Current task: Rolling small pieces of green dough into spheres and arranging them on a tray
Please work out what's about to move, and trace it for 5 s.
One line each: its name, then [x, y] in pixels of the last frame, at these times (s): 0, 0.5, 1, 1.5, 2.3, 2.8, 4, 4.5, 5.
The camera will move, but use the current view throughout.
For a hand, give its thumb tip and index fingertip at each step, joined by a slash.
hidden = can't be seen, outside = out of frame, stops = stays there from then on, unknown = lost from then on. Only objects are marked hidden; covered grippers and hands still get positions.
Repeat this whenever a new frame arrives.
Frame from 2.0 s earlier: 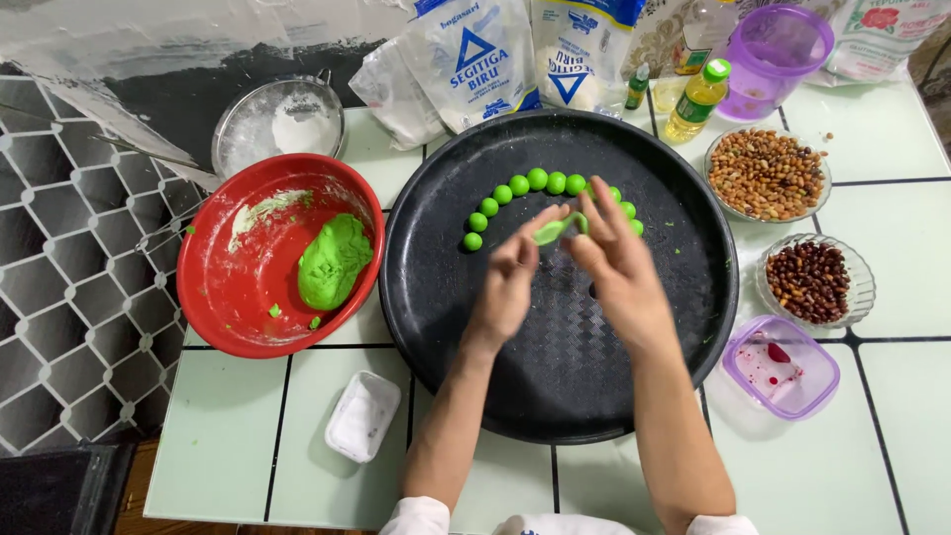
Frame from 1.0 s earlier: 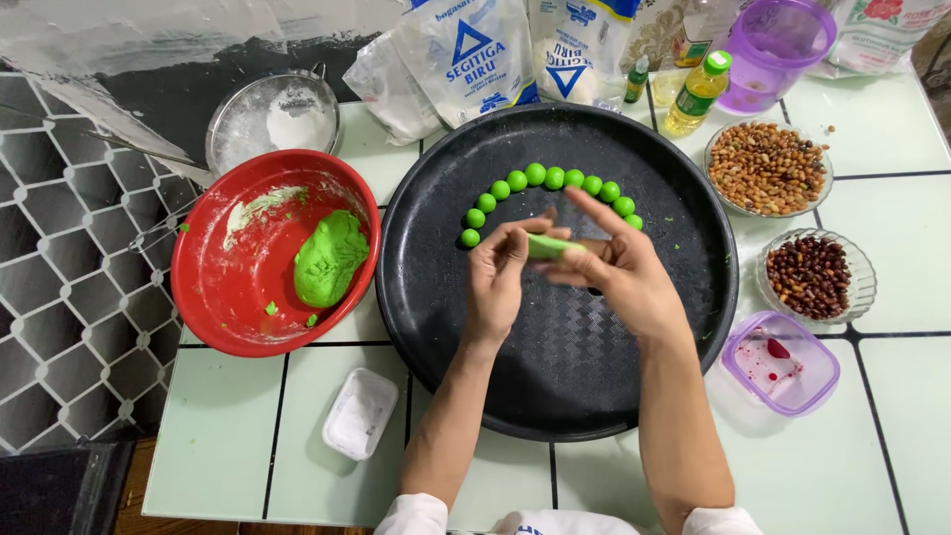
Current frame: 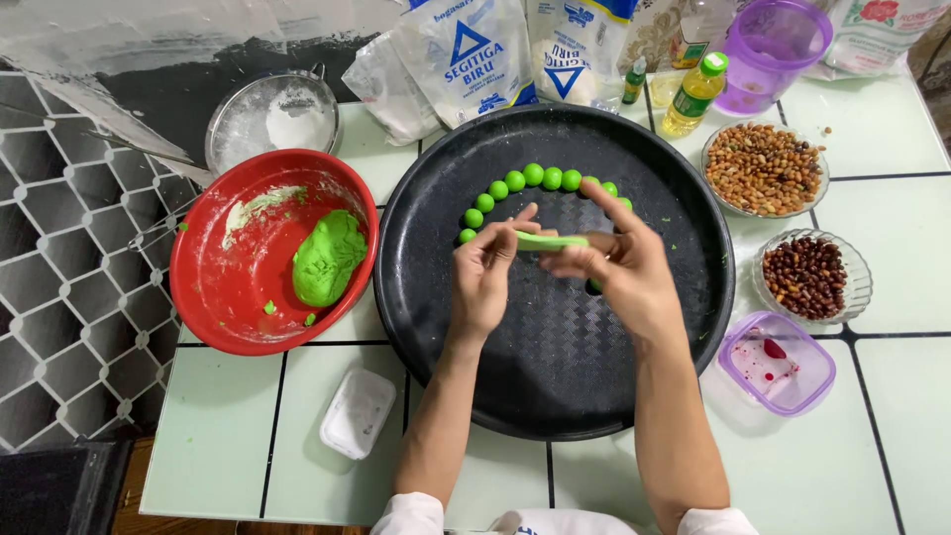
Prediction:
small piece of green dough: [550, 241] [509, 231] [557, 256] [521, 243] [558, 228] [551, 234] [525, 244] [535, 247] [623, 218]
left hand: [520, 234]/[540, 219] [502, 228]/[527, 210] [553, 244]/[558, 226] [512, 228]/[535, 209] [534, 246]/[549, 202] [547, 271]/[525, 198] [511, 227]/[548, 225] [487, 251]/[548, 234] [431, 230]/[545, 201]
right hand: [566, 252]/[579, 185] [581, 230]/[569, 192] [560, 257]/[570, 191] [575, 241]/[575, 196] [561, 235]/[571, 185] [548, 247]/[551, 197] [562, 242]/[556, 206] [540, 274]/[542, 214] [623, 214]/[627, 177]

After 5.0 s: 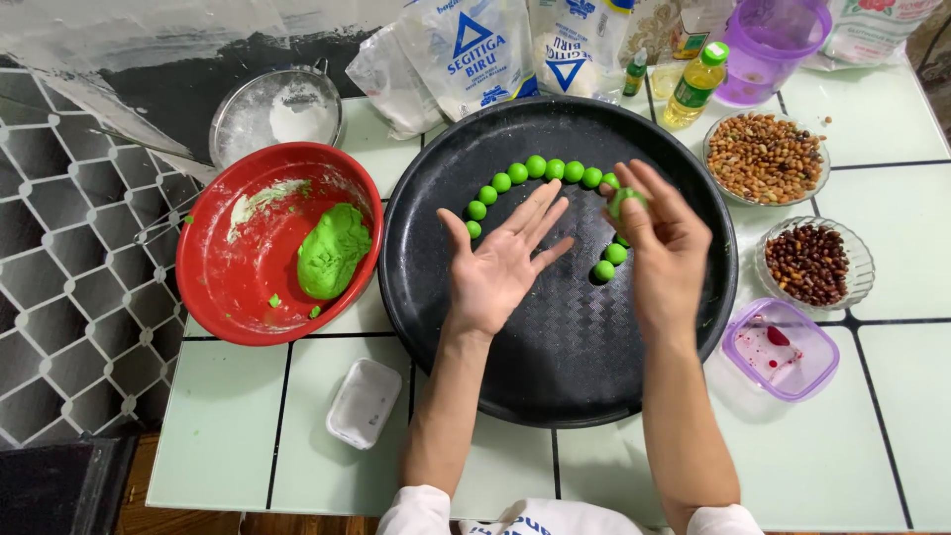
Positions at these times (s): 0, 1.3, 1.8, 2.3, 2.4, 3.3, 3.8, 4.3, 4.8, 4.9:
small piece of green dough: [627, 201] [558, 232] [598, 214] [555, 231] [561, 226] [547, 240] [557, 206] [506, 209] [573, 222] [558, 239]
left hand: [437, 215]/[548, 188] [518, 228]/[537, 192] [546, 231]/[545, 181] [545, 229]/[559, 212] [545, 227]/[555, 207] [567, 242]/[574, 209] [541, 229]/[552, 188] [495, 214]/[511, 187] [550, 247]/[526, 176] [564, 245]/[558, 202]
right hand: [627, 197]/[630, 160] [558, 234]/[532, 209] [582, 229]/[588, 172] [571, 235]/[568, 183] [581, 219]/[579, 176] [563, 228]/[571, 170] [583, 206]/[563, 182] [592, 211]/[573, 176] [556, 232]/[559, 183] [551, 247]/[561, 178]

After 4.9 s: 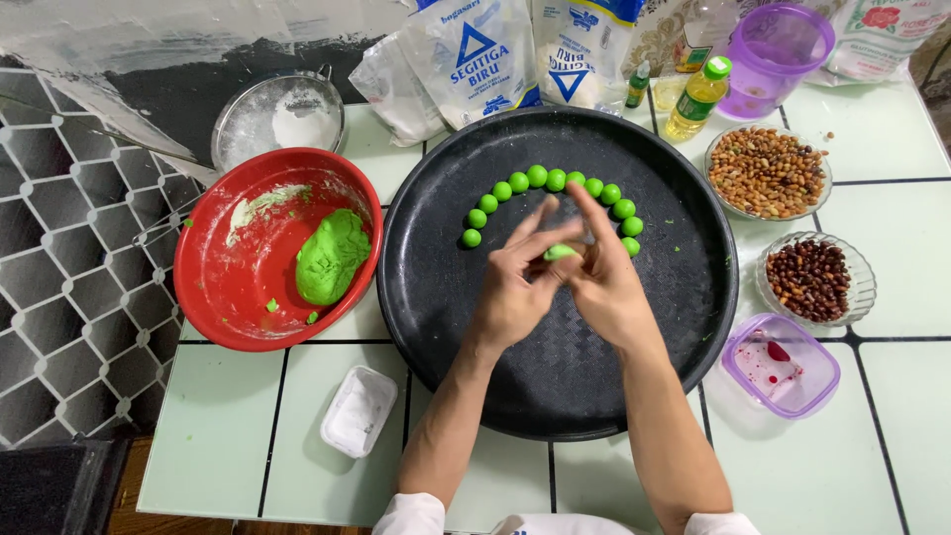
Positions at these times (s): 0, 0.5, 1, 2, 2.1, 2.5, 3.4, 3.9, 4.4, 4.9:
small piece of green dough: [560, 253] [499, 238] [545, 241] hidden hidden hidden hidden hidden hidden hidden
left hand: [566, 259]/[561, 215] [517, 234]/[529, 200] [557, 250]/[534, 192] [552, 240]/[547, 182] [590, 297]/[596, 233] [580, 306]/[582, 218] [560, 300]/[571, 228] [562, 298]/[610, 271] [606, 406]/[589, 267] [581, 363]/[589, 244]
right hand: [553, 260]/[565, 192] [629, 218]/[568, 183] [561, 244]/[544, 200] [555, 298]/[553, 227] [630, 221]/[614, 189] [607, 259]/[597, 211] [634, 295]/[653, 203] [604, 235]/[642, 151] [652, 254]/[628, 171] [636, 265]/[620, 204]

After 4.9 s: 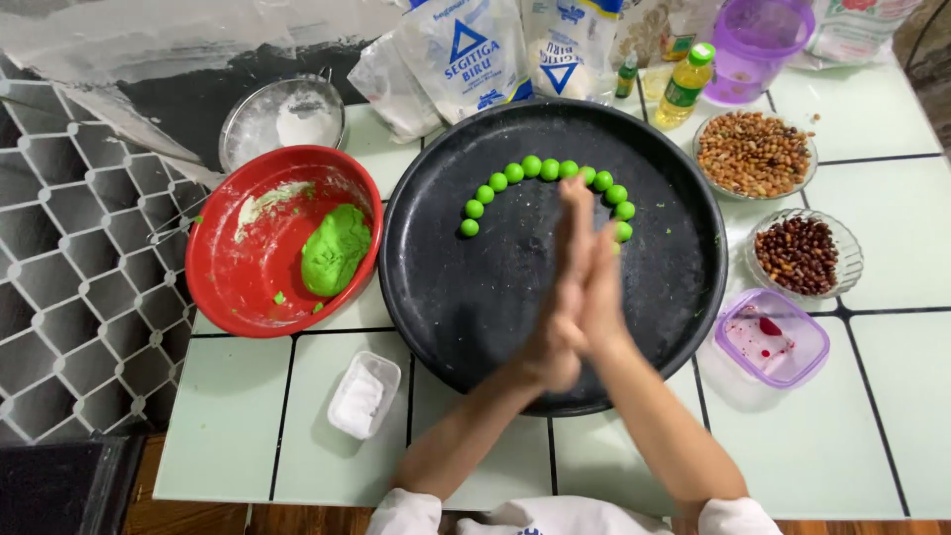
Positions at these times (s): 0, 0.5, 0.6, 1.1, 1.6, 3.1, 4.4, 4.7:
small piece of green dough: hidden [544, 264] hidden hidden hidden [539, 285] [566, 211] [555, 214]
left hand: [565, 311]/[573, 208] [523, 280]/[540, 174] [517, 236]/[521, 148] [531, 217]/[537, 167] [580, 234]/[555, 190] [516, 257]/[519, 156] [542, 208]/[545, 174] [543, 203]/[550, 188]
right hand: [619, 228]/[606, 175] [538, 271]/[561, 198] [538, 346]/[536, 230] [548, 299]/[538, 202] [542, 218]/[565, 158] [523, 273]/[579, 193] [565, 220]/[569, 169] [574, 214]/[575, 168]

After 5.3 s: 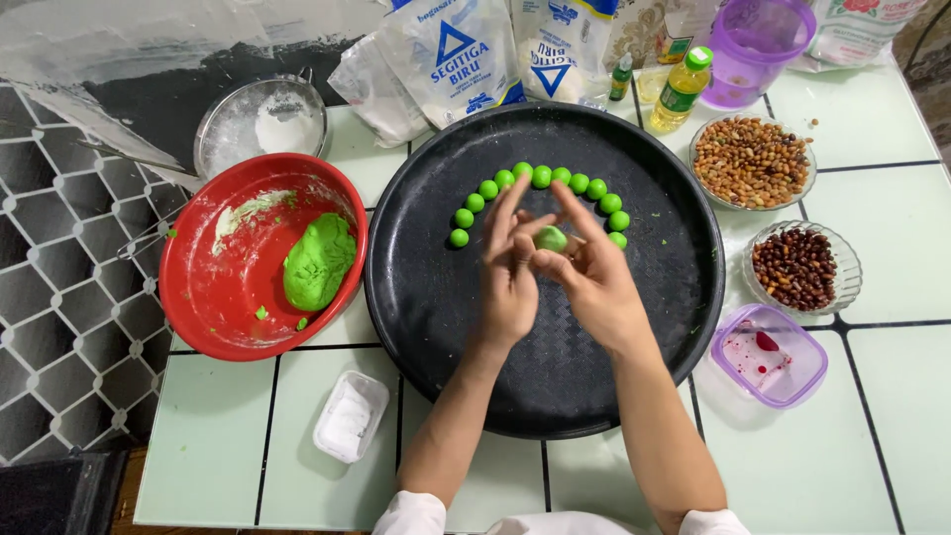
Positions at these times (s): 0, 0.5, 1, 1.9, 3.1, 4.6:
small piece of green dough: [550, 239] [560, 219] [551, 233] [521, 229] [557, 232] [557, 212]
left hand: [529, 242]/[556, 217] [539, 239]/[560, 207] [517, 233]/[518, 187] [513, 225]/[515, 187] [555, 248]/[534, 188] [507, 235]/[549, 195]
right hand: [546, 251]/[555, 187] [575, 231]/[590, 174] [539, 248]/[544, 189] [561, 237]/[563, 187] [554, 244]/[563, 183] [565, 239]/[576, 178]

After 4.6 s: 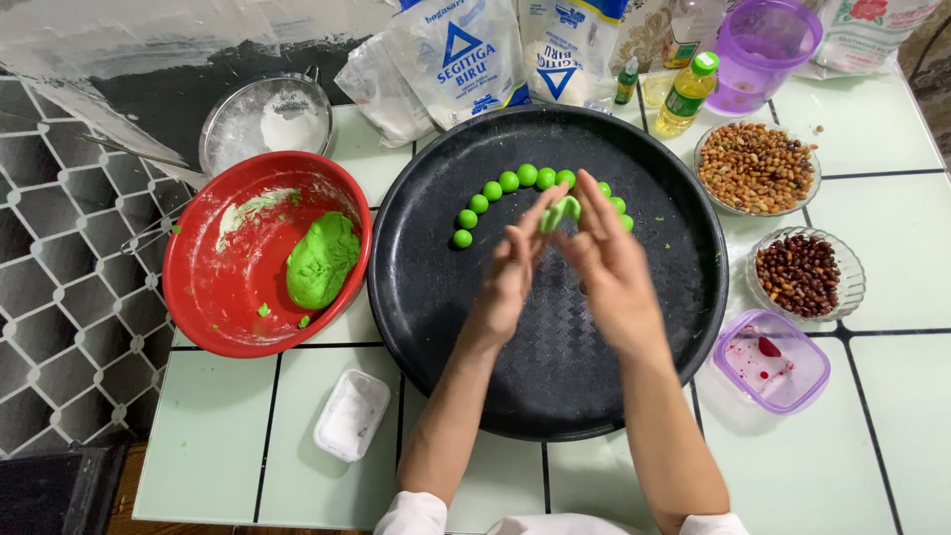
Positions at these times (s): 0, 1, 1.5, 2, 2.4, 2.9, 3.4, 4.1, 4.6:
small piece of green dough: [560, 213] [573, 215] [552, 219] [544, 242] [568, 210] [567, 227] [566, 219] [552, 240] [500, 212]
left hand: [510, 235]/[552, 196] [549, 245]/[561, 209] [548, 272]/[532, 185] [550, 244]/[559, 220] [544, 247]/[556, 203] [534, 249]/[536, 190] [540, 256]/[558, 209] [561, 254]/[567, 206] [496, 219]/[500, 180]
right hand: [568, 240]/[580, 179] [574, 232]/[594, 172] [552, 239]/[567, 181] [562, 250]/[573, 184] [585, 217]/[615, 158] [552, 244]/[577, 174] [571, 231]/[587, 176] [549, 252]/[573, 184] [562, 244]/[562, 188]

